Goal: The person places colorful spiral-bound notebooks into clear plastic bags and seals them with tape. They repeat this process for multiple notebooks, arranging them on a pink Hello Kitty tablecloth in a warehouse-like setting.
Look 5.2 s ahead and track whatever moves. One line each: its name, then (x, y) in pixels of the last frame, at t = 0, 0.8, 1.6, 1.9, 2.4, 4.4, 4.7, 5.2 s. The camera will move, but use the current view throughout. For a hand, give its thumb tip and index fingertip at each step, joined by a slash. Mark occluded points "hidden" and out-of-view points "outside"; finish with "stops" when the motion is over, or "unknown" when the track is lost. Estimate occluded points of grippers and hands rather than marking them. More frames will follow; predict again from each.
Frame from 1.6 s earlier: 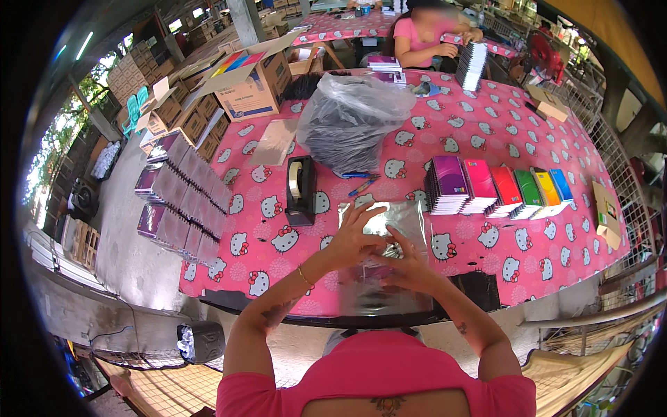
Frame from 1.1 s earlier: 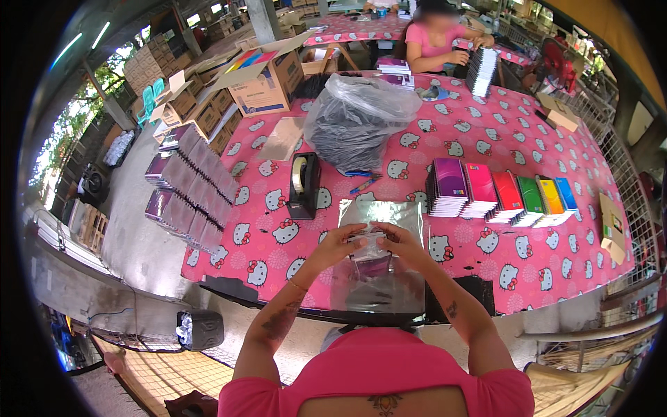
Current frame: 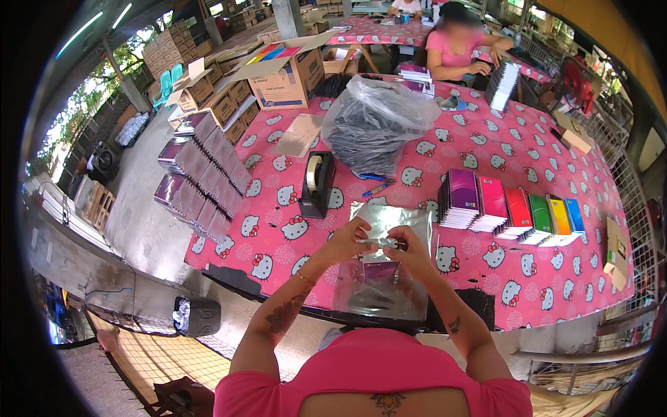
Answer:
plastic-wrapped purple notebook pack: (380, 263) (376, 257) (366, 257) (242, 227) (157, 185) (226, 186) stops
green spiral notebook: (541, 213) (541, 213) (541, 213) (541, 213) (541, 213) (543, 263) (544, 279) (544, 279)
pink spiral notebook: (492, 197) (492, 197) (492, 197) (492, 197) (492, 197) (490, 198) (495, 232) (499, 285)
left hand: (372, 244)/(366, 228) (305, 211)/(301, 210) (371, 277)/(360, 246) (271, 250)/(249, 226) (144, 196)/(147, 208) (489, 222)/(495, 204) (520, 256)/(507, 252) (506, 226)/(513, 215)
right hand: (385, 251)/(388, 236) (386, 249)/(390, 236) (385, 271)/(390, 242) (387, 282)/(398, 249) (394, 279)/(419, 252) (527, 275)/(527, 268) (524, 267)/(523, 259) (536, 266)/(540, 258)

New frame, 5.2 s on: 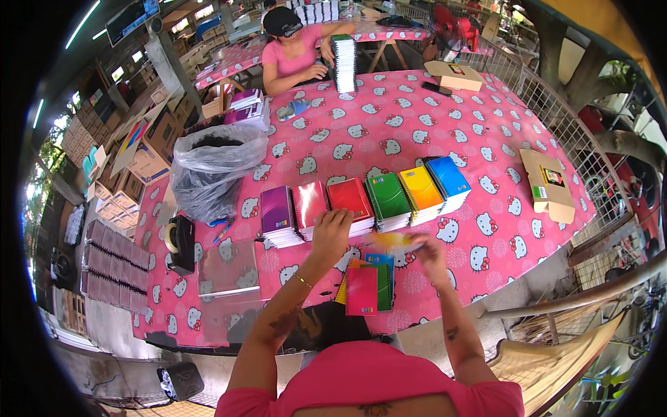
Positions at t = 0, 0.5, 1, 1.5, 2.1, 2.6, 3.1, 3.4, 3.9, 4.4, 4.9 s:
red spiral notebook: (349, 199) (367, 284) (363, 287) (363, 287) (363, 287) (363, 287) hidden hidden hidden hidden hidden
blue spiral notebook: (447, 176) (443, 176) (451, 172) (451, 179) (376, 279) (440, 242) (398, 259) (362, 293) (359, 294) hidden hidden
purple spiral notebook: (275, 208) (275, 208) (275, 208) (274, 206) (302, 224) (332, 254) (364, 283) (382, 299) (382, 299) hidden hidden
left hand: (343, 227)/(346, 212) (363, 286)/(366, 275) (349, 255)/(349, 248) (297, 233)/(292, 216) (301, 244)/(306, 228) (378, 266)/(363, 260) (389, 280)/(386, 257) (359, 295)/(346, 272) (278, 236)/(276, 214) (365, 271)/(346, 272) (347, 288)/(344, 278)
right hand: (411, 253)/(408, 245) (451, 201)/(455, 178) (453, 178)/(467, 166) (444, 193)/(449, 180) (392, 283)/(378, 273) (435, 255)/(436, 251) (409, 275)/(400, 269) (391, 246)/(391, 231) (310, 233)/(303, 218) (395, 276)/(386, 264) (359, 285)/(364, 279)

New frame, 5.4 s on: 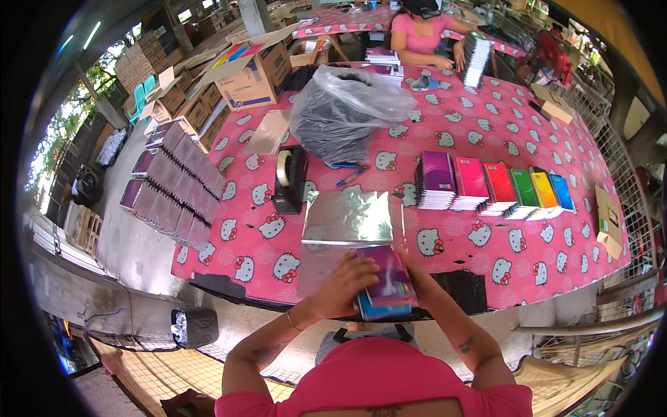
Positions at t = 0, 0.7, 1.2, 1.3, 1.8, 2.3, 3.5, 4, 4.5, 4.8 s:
stack of assorted spiral notebooks: (384, 279) (353, 263) (358, 265) (359, 265) (347, 242) stops
left hand: (368, 298)/(375, 274) (356, 284)/(342, 244) (366, 290)/(350, 241) (367, 290)/(356, 243) (330, 231)/(325, 245) (326, 226)/(318, 242) (321, 217)/(318, 217) (351, 204)/(350, 195) (343, 239)/(347, 230) (343, 250)/(345, 237)
right hand: (403, 257)/(389, 254) (346, 284)/(366, 239) (351, 282)/(360, 246) (351, 281)/(360, 245) (364, 249)/(375, 237) (365, 240)/(375, 238) (335, 268)/(336, 247) (340, 268)/(336, 247) (339, 270)/(337, 249) (342, 266)/(343, 242)

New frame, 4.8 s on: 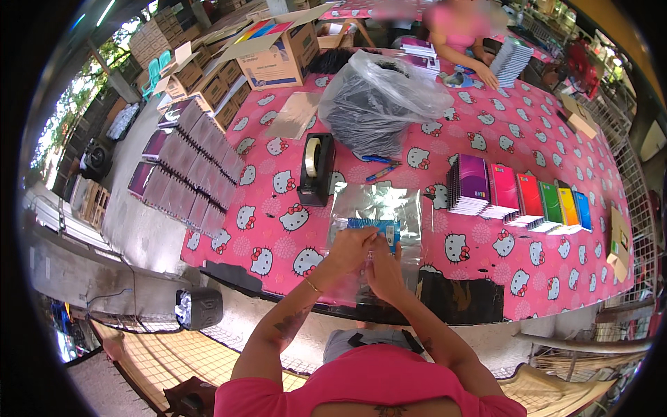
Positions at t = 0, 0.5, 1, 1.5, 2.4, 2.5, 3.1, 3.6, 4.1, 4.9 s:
left hand: (371, 247)/(374, 234) (332, 233)/(337, 216) (304, 185)/(307, 188) (299, 197)/(299, 199) (364, 244)/(346, 243) (362, 250)/(349, 241) (338, 218)/(336, 202) (305, 192)/(306, 194) (346, 223)/(351, 209) (382, 209)/(373, 174)
right hand: (368, 264)/(372, 239) (383, 256)/(383, 236) (384, 257)/(384, 242) (380, 258)/(381, 243) (375, 257)/(380, 241) (371, 249)/(376, 234) (399, 201)/(392, 192) (367, 234)/(365, 214) (356, 238)/(356, 219) (385, 247)/(379, 227)

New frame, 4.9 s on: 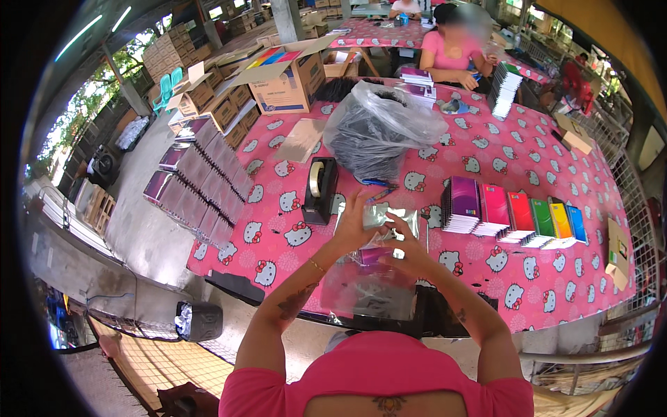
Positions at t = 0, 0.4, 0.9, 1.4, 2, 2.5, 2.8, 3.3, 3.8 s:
left hand: (381, 228)/(372, 195) (368, 230)/(374, 220) (365, 242)/(368, 225) (374, 236)/(371, 231) (364, 221)/(361, 215) (310, 203)/(309, 203) (303, 213)/(303, 213) (373, 228)/(370, 226) (382, 252)/(375, 221)
right hand: (382, 262)/(377, 243) (381, 227)/(378, 216) (382, 249)/(376, 220) (383, 246)/(381, 228) (382, 237)/(390, 215) (381, 236)/(387, 217) (383, 236)/(389, 217) (378, 236)/(387, 215) (388, 256)/(386, 250)

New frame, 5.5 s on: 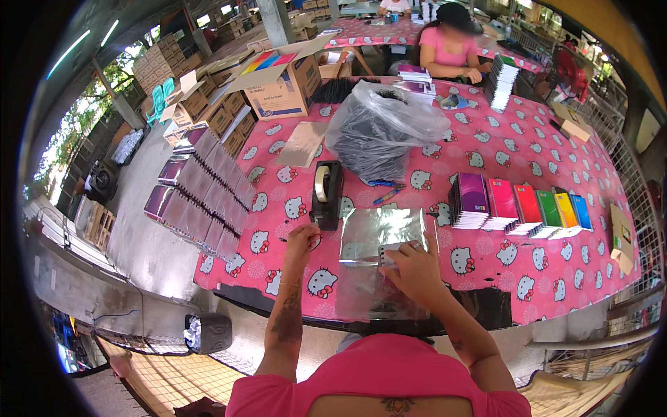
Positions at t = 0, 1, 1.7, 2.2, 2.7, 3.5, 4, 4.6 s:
left hand: (311, 227)/(315, 229) (378, 248)/(385, 244) (392, 240)/(387, 216) (389, 268)/(394, 251) (392, 248)/(393, 235) (313, 218)/(314, 220) (395, 243)/(387, 233) (384, 277)/(366, 250)
right hand: (384, 271)/(387, 255) (424, 225)/(421, 219) (406, 247)/(403, 232) (405, 269)/(398, 247) (401, 252)/(406, 233) (399, 252)/(396, 241) (401, 250)/(406, 232) (419, 256)/(410, 233)

